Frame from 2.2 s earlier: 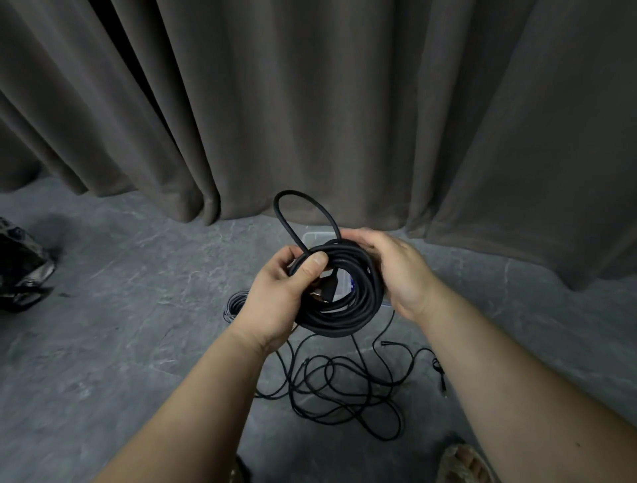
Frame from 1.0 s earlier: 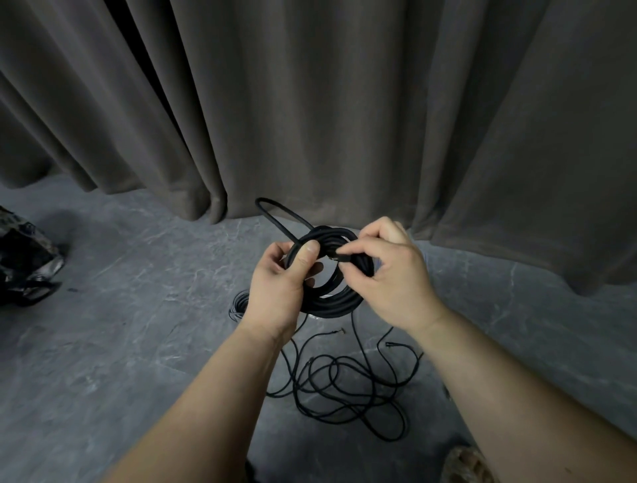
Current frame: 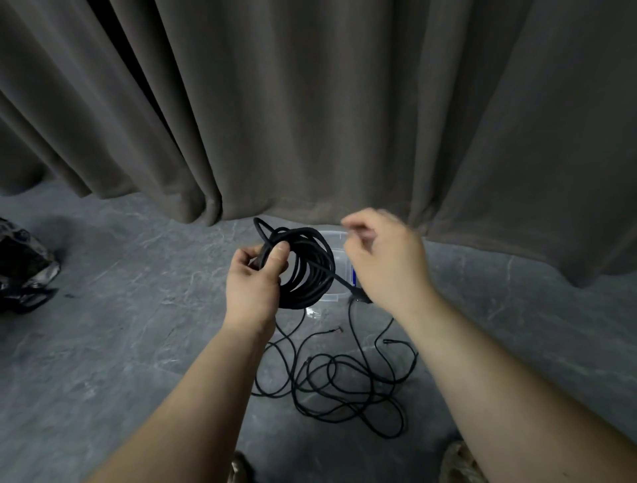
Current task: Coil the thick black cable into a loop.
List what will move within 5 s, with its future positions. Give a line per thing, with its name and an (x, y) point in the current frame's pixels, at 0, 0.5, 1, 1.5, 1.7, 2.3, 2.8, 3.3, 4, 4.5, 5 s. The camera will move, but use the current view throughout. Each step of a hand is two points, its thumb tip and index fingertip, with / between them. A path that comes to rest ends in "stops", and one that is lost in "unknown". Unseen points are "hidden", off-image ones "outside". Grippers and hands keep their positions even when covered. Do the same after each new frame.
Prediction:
thick black cable: (297, 267) (302, 266) (317, 288) (330, 302) (333, 303) (336, 301) (337, 297) (323, 285) (296, 265) (318, 278) (335, 310)
left hand: (282, 240)/(270, 250) (287, 238)/(276, 244) (307, 257)/(298, 258) (329, 273)/(320, 271) (333, 274)/(326, 271) (332, 267)/(335, 242) (327, 270)/(320, 251) (311, 259)/(306, 246) (285, 247)/(269, 228) (302, 262)/(298, 253) (327, 256)/(335, 272)
right hand: (348, 232)/(338, 230) (334, 265)/(328, 266) (321, 278)/(327, 200) (329, 292)/(321, 215) (331, 293)/(309, 226) (322, 281)/(313, 247) (343, 273)/(325, 250) (319, 265)/(318, 220) (319, 264)/(306, 270) (339, 232)/(350, 224) (321, 268)/(324, 267)

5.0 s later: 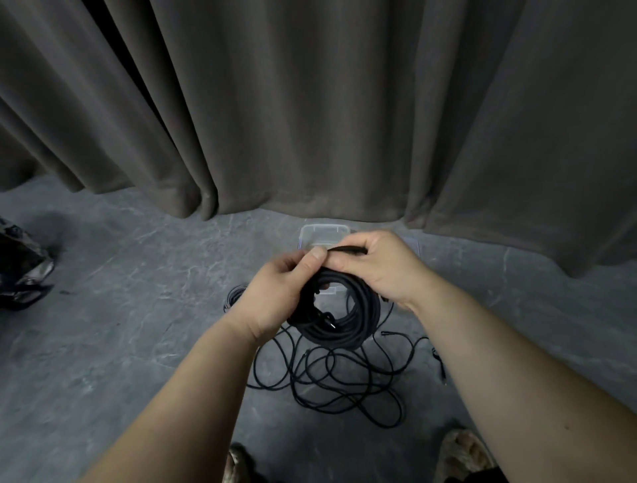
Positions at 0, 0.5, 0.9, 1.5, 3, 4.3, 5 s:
thick black cable: (334, 301) (327, 277) (310, 251) (317, 236) (301, 256) (306, 263) (307, 259)
left hand: (326, 247)/(334, 263) (300, 234)/(315, 248) (274, 225)/(285, 234) (329, 253)/(323, 252) (292, 229)/(291, 234) (298, 245)/(291, 227) (294, 242)/(288, 234)
right hand: (320, 259)/(323, 258) (354, 212)/(359, 204) (346, 219)/(346, 243) (318, 228)/(313, 215) (314, 236)/(303, 230) (315, 250)/(322, 217) (346, 215)/(335, 214)

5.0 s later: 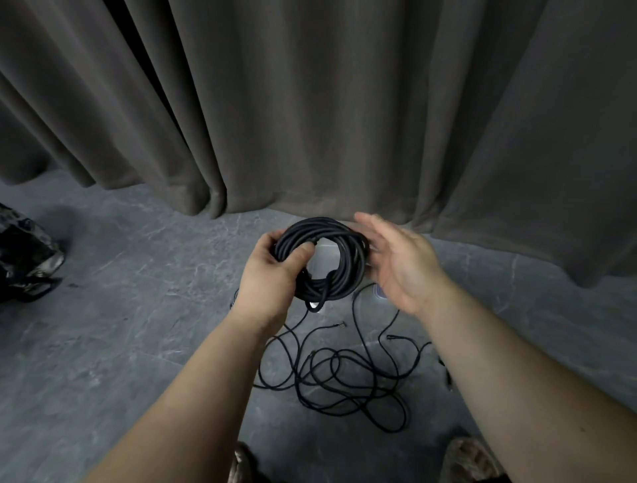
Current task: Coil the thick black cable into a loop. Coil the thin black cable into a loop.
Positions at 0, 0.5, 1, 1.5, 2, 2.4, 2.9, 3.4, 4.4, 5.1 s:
thick black cable: (320, 260) (323, 261) (319, 256) (296, 267) (245, 299) (221, 322) (220, 331) stops
thin black cable: (344, 376) (344, 376) (344, 376) (344, 376) (344, 376) (344, 376) (344, 376) (344, 376) (333, 401) (339, 387)
left hand: (308, 242)/(303, 234) (318, 245)/(309, 236) (285, 238)/(294, 233) (266, 267)/(273, 265) (233, 309)/(231, 307) (215, 336)/(216, 337) (218, 342)/(218, 345) (222, 358)/(223, 355) (315, 338)/(310, 325) (311, 318)/(313, 321)
right hand: (361, 218)/(349, 216) (351, 217)/(333, 229) (342, 259)/(340, 244) (311, 276)/(315, 248) (262, 302)/(258, 292) (239, 321)/(244, 312) (236, 335)/(240, 323) (248, 340)/(251, 325) (335, 329)/(340, 320) (328, 313)/(327, 307)

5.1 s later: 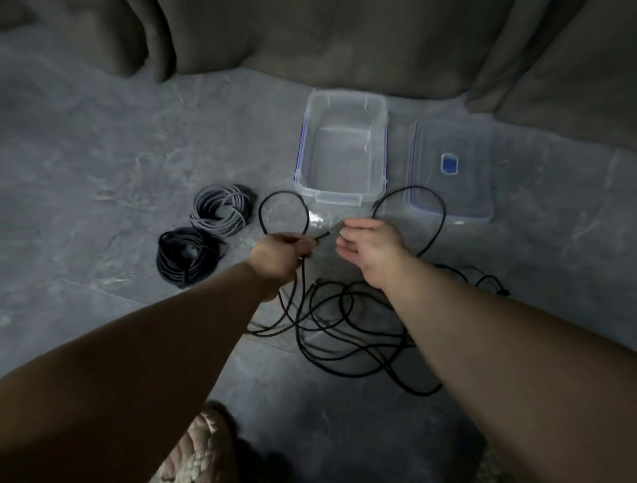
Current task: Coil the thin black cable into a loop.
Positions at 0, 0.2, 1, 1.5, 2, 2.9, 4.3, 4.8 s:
thin black cable: (340, 314) (346, 311) (365, 334) (378, 330) (361, 332) (366, 329) (375, 337) (354, 331)
left hand: (313, 242)/(316, 246) (309, 216)/(316, 220) unknown
right hand: (340, 234)/(340, 225) (349, 202)/(351, 193) unknown

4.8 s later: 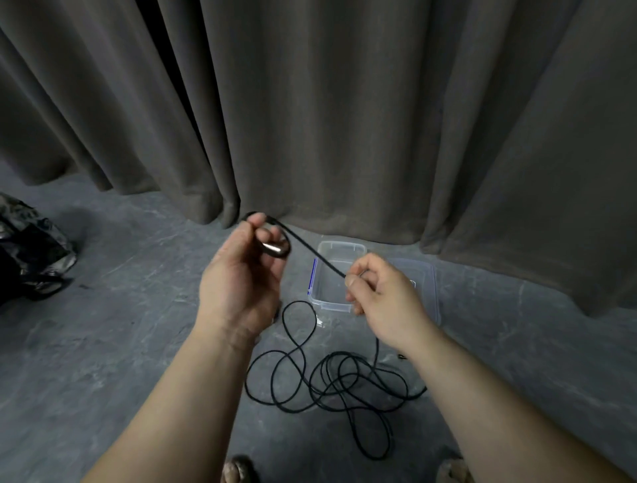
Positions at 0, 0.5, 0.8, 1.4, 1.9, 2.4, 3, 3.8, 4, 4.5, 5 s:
thin black cable: (338, 373) (343, 380) (348, 379) (347, 377) (340, 377) (337, 378) (350, 375) (346, 376) (341, 378) (342, 379) (351, 379)
left hand: (254, 221)/(264, 216) (305, 257)/(322, 255) (330, 266)/(353, 273) (332, 261)/(346, 268) (248, 228)/(256, 222) (266, 236)/(272, 233) (329, 269)/(351, 277) (286, 234)/(293, 231) (258, 231)/(263, 229) (286, 247)/(295, 246) (325, 265)/(337, 274)
right hand: (348, 278)/(347, 281) (327, 282)/(312, 285) (347, 258)/(339, 256) (358, 254)/(352, 256) (343, 303)/(310, 272) (324, 311)/(304, 309) (346, 261)/(346, 259) (352, 266)/(350, 278) (342, 290)/(320, 275) (337, 292)/(326, 287) (371, 244)/(374, 246)

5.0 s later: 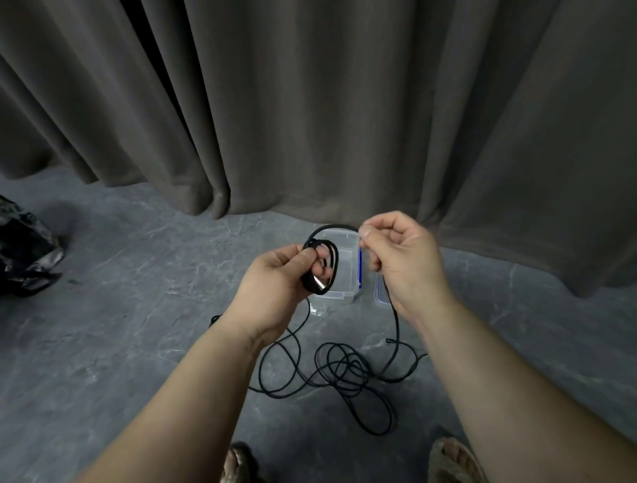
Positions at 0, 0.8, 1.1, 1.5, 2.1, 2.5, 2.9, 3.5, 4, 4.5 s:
left hand: (314, 251)/(326, 259) (259, 229)/(267, 227) (308, 254)/(321, 258) (329, 266)/(347, 268) (334, 261)/(348, 265) (332, 254)/(352, 257) (321, 248)/(341, 251) (333, 252)/(350, 248) (318, 234)/(338, 241) (218, 224)/(225, 218)
right hand: (361, 228)/(363, 230) (314, 293)/(291, 288) (325, 259)/(320, 259) (348, 241)/(348, 243) (347, 238)/(333, 239) (351, 237)/(349, 243) (346, 244)/(327, 244) (343, 248)/(332, 231) (337, 243)/(324, 233) (339, 278)/(329, 270)

